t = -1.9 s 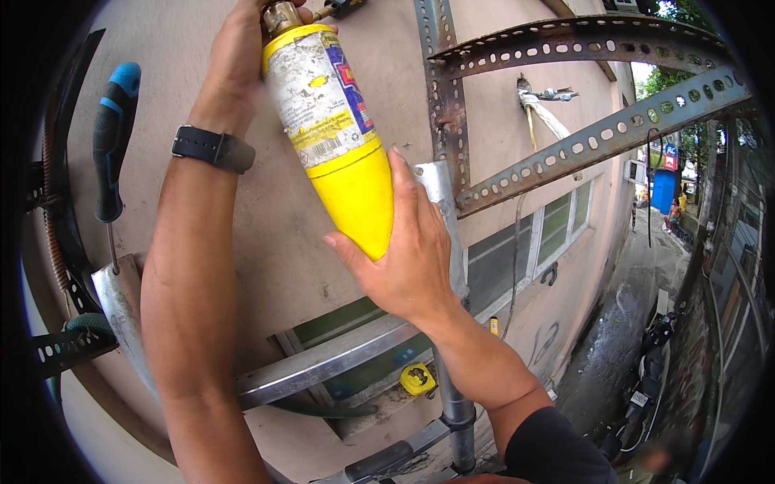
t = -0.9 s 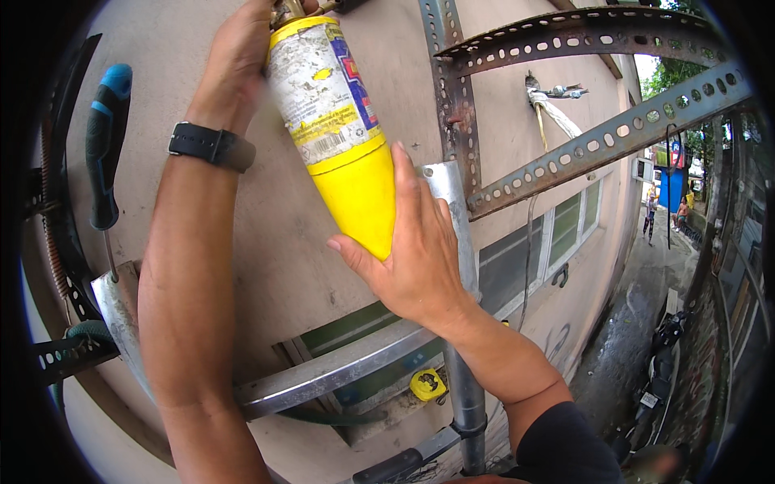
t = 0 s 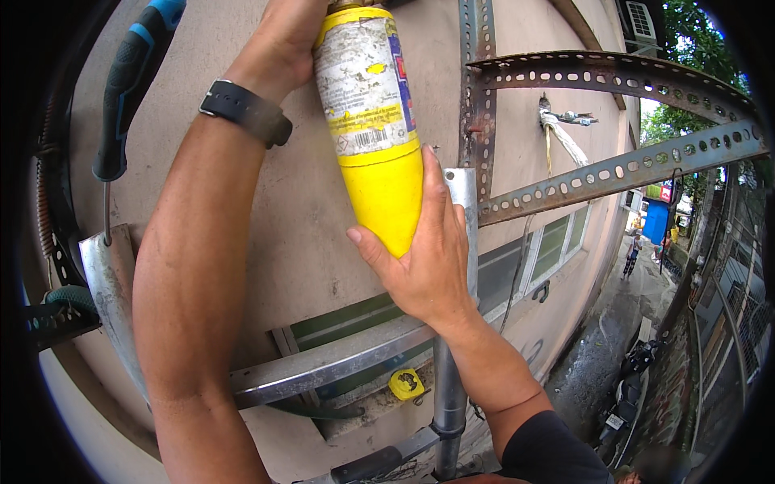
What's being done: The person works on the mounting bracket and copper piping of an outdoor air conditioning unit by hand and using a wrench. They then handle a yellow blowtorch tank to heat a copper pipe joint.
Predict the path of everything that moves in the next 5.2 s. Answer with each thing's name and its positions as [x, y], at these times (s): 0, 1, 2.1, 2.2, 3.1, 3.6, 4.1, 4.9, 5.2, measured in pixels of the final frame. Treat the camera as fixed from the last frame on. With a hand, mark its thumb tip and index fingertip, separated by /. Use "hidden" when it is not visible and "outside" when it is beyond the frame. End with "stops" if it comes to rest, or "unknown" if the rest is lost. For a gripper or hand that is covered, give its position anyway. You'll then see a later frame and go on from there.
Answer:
yellow blowtorch tank: [371, 125] [368, 125] [371, 124] [371, 126] [371, 126] [340, 108] [351, 113] [358, 123] [360, 122]
right hand: [351, 236]/[429, 154] [351, 232]/[430, 151] [358, 230]/[432, 149] [358, 229]/[432, 149] [358, 230]/[434, 149] [331, 231]/[411, 154] [339, 234]/[423, 149] [350, 232]/[425, 152] [353, 229]/[428, 149]

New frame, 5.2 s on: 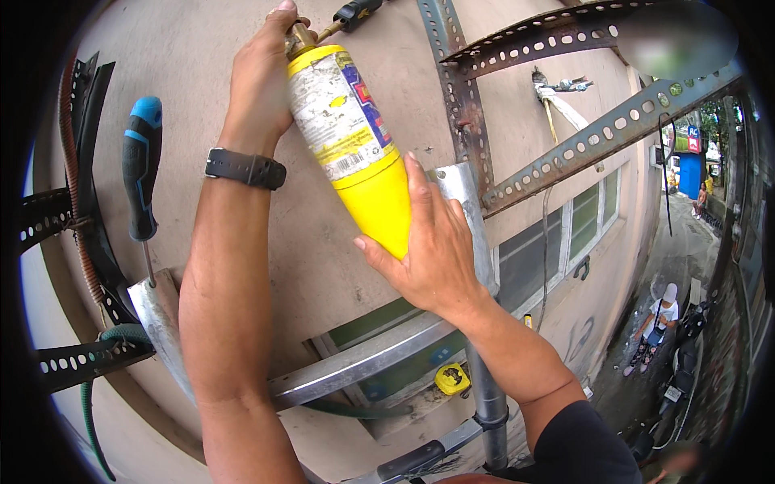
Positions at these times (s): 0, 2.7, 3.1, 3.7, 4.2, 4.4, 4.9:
yellow blowtorch tank: [348, 145] [377, 139] [379, 137] [377, 136] [365, 142] [359, 145] [348, 143]
left hand: [288, 13]/[306, 27] outside/[326, 19] [310, 1]/[331, 19] outside/[334, 19] [312, 5]/[328, 24] [301, 8]/[319, 23] [281, 13]/[315, 22]

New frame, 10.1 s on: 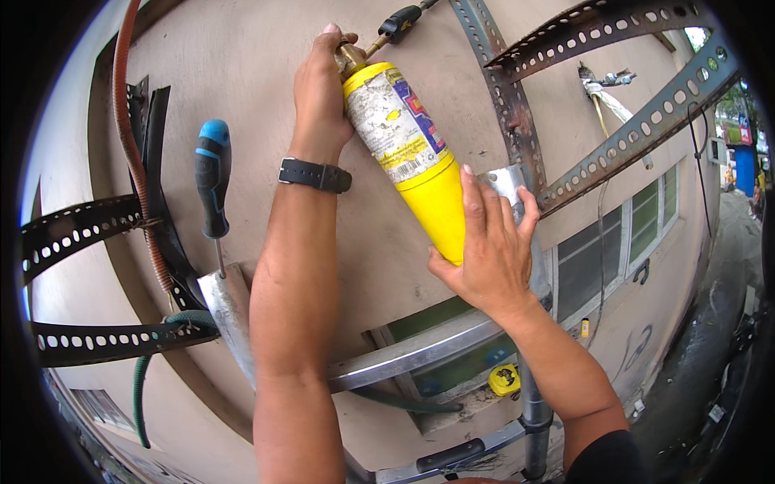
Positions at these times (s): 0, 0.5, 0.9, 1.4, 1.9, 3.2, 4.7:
yellow blowtorch tank: [401, 144] [410, 148] [412, 149] [415, 150] [417, 150] [424, 144] [414, 150]
left hand: [329, 31]/[357, 40] [329, 33]/[356, 40] [336, 31]/[357, 41] [329, 30]/[357, 34] [339, 32]/[361, 43] [350, 27]/[379, 35] [342, 27]/[366, 44]
right hand: [440, 247]/[470, 166] [443, 246]/[470, 167] [447, 247]/[471, 168] [447, 246]/[472, 167] [446, 247]/[473, 167] [457, 240]/[477, 165] [447, 247]/[474, 168]

